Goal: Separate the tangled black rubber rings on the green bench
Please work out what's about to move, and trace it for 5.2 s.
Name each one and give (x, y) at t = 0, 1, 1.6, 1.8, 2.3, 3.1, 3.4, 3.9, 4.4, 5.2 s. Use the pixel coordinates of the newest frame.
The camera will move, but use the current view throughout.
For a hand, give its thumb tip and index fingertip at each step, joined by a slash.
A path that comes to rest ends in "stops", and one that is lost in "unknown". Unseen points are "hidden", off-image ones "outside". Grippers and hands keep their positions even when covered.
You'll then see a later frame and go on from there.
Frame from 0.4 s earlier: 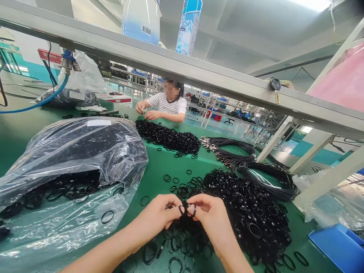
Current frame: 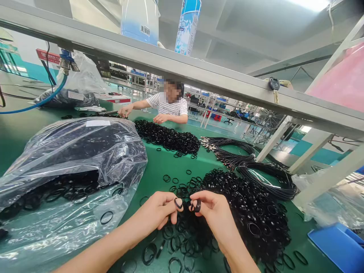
black rubber ring: (179, 204) (176, 202) (180, 206) (181, 213) hidden hidden hidden hidden hidden hidden
black rubber ring: (196, 206) (195, 203) (190, 208) (187, 212) hidden hidden hidden hidden hidden hidden
left hand: (185, 201)/(182, 211) (182, 203)/(184, 203) (184, 207)/(188, 210) (183, 211)/(189, 215) (171, 210)/(183, 203) (169, 205)/(182, 200) (171, 206)/(182, 206) (181, 212)/(183, 217) (175, 196)/(178, 198) (173, 187)/(177, 194)
right hand: (194, 202)/(190, 198) (198, 198)/(193, 200) (190, 205)/(189, 202) (189, 206)/(188, 203) (202, 205)/(189, 207) (193, 217)/(178, 212) (163, 253)/(160, 259) (194, 207)/(189, 207) (135, 266)/(129, 262) (191, 216)/(187, 222)

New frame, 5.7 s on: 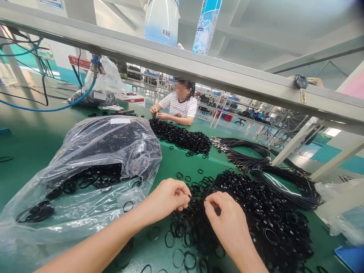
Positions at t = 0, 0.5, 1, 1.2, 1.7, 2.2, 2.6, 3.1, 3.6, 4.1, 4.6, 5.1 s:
tangled black rubber rings: hidden hidden (191, 206) (197, 206) (195, 203) (202, 209) (201, 207) (195, 198) (190, 194) (192, 199) hidden hidden
black rubber ring: hidden hidden hidden hidden (211, 199) (204, 209) (203, 207) (201, 209) (207, 208) (208, 208) hidden hidden
left hand: (189, 203)/(193, 206) (182, 184)/(189, 185) (192, 209)/(194, 208) (198, 205)/(198, 208) (200, 204)/(197, 203) (205, 208)/(201, 210) (205, 206)/(201, 210) (198, 196)/(199, 195) (196, 189)/(196, 190) (192, 196)/(196, 195) (182, 198)/(199, 194) (188, 194)/(199, 195)
right hand: (208, 203)/(204, 209) (139, 252)/(130, 240) (192, 209)/(193, 204) (200, 208)/(199, 204) (215, 201)/(213, 195) (205, 209)/(205, 198) (207, 206)/(207, 198) (201, 207)/(200, 200) (207, 206)/(203, 200) (210, 204)/(206, 208) (212, 215)/(196, 214) (149, 251)/(145, 262)

